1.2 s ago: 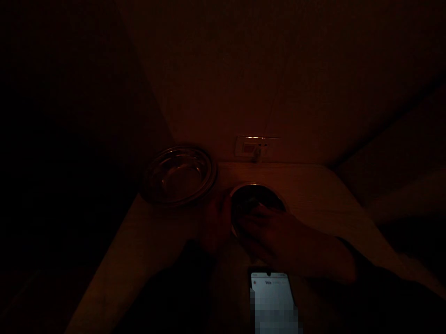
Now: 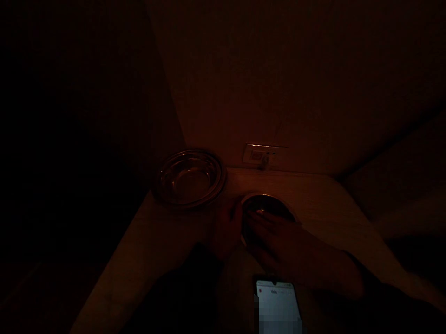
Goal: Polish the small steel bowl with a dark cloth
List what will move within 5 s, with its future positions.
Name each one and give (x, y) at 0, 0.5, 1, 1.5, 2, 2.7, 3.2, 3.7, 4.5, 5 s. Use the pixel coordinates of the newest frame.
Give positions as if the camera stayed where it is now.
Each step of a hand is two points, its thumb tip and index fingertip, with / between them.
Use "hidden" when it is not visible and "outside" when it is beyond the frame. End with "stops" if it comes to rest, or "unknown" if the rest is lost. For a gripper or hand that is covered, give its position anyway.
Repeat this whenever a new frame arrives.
dark cloth: (252, 225) (257, 231) (255, 222) (255, 228) (253, 224) (253, 228) (255, 232) (255, 231) (257, 234) (258, 236)
right hand: (250, 248)/(241, 221) (267, 255)/(251, 242) (259, 245)/(250, 224) (256, 258)/(247, 244) (250, 259)/(242, 228) (254, 262)/(242, 234) (257, 262)/(246, 244) (261, 269)/(244, 239) (264, 273)/(246, 246) (268, 268)/(254, 256)

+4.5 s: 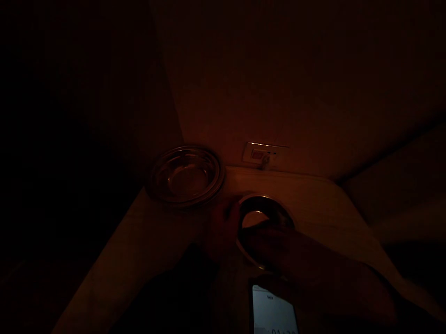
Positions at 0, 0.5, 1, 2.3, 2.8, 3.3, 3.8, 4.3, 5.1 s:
small steel bowl: (266, 231) (265, 231) (265, 219) (264, 225) (264, 225) (265, 225) (265, 227) stops
dark cloth: (254, 236) (256, 239) (251, 224) (254, 232) (248, 228) (249, 226) (254, 233) (251, 222) (251, 234)
right hand: (261, 277)/(242, 248) (265, 272)/(251, 259) (251, 247)/(241, 223) (252, 265)/(249, 252) (246, 258)/(241, 240) (245, 258)/(240, 232) (251, 263)/(248, 251) (245, 248)/(245, 230) (254, 271)/(244, 245)

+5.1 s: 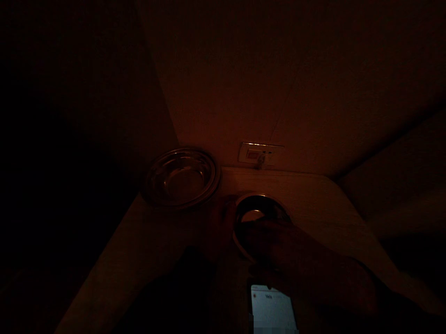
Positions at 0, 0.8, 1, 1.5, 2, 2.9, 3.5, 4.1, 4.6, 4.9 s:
right hand: (252, 272)/(242, 245) (263, 274)/(255, 259) (260, 273)/(252, 258) (248, 274)/(239, 234) (263, 275)/(254, 261) (261, 277)/(248, 258) (247, 262)/(242, 239) (245, 252)/(241, 239) (263, 282)/(249, 257) (254, 271)/(240, 237)

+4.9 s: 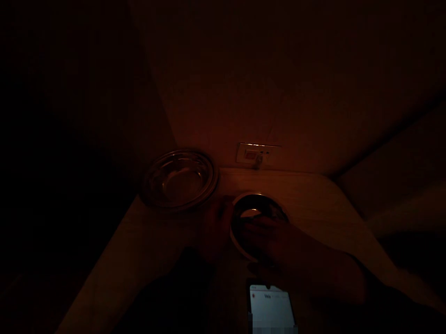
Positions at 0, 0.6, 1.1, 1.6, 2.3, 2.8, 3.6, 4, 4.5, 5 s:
dark cloth: (244, 230) (252, 240) (244, 233) (244, 229) (248, 231) (248, 231) (245, 222) (247, 232) (245, 229) (250, 233)
right hand: (252, 271)/(238, 238) (265, 279)/(251, 258) (252, 279)/(236, 235) (251, 275)/(235, 234) (255, 262)/(242, 246) (250, 275)/(241, 244) (239, 255)/(240, 222) (249, 278)/(239, 246) (246, 268)/(234, 234) (256, 266)/(242, 249)

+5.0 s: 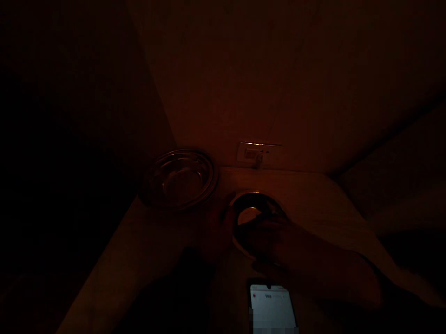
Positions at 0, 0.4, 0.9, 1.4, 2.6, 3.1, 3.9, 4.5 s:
right hand: (256, 266)/(242, 249) (252, 270)/(234, 237) (263, 266)/(243, 250) (262, 269)/(240, 245) (270, 265)/(248, 253) (265, 264)/(243, 251) (258, 261)/(231, 236) (253, 256)/(235, 247)

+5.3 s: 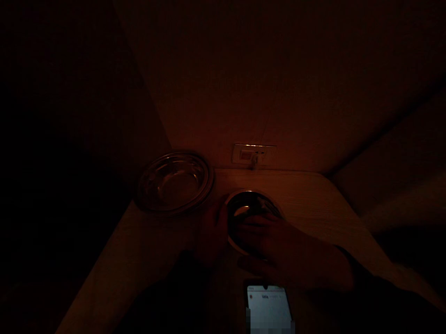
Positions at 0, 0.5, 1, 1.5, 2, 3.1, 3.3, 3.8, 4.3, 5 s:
small steel bowl: (254, 224) (254, 224) (258, 232) stops
dark cloth: (241, 227) (242, 229) (249, 236) (243, 223) (251, 236) (245, 234) (242, 226) (249, 237) (242, 225) (245, 234)
right hand: (240, 264)/(233, 244) (243, 271)/(234, 240) (250, 288)/(241, 255) (239, 259)/(240, 227) (249, 275)/(253, 263) (246, 265)/(240, 256) (238, 254)/(234, 243) (251, 259)/(248, 260) (241, 255)/(236, 243) (246, 268)/(247, 260)

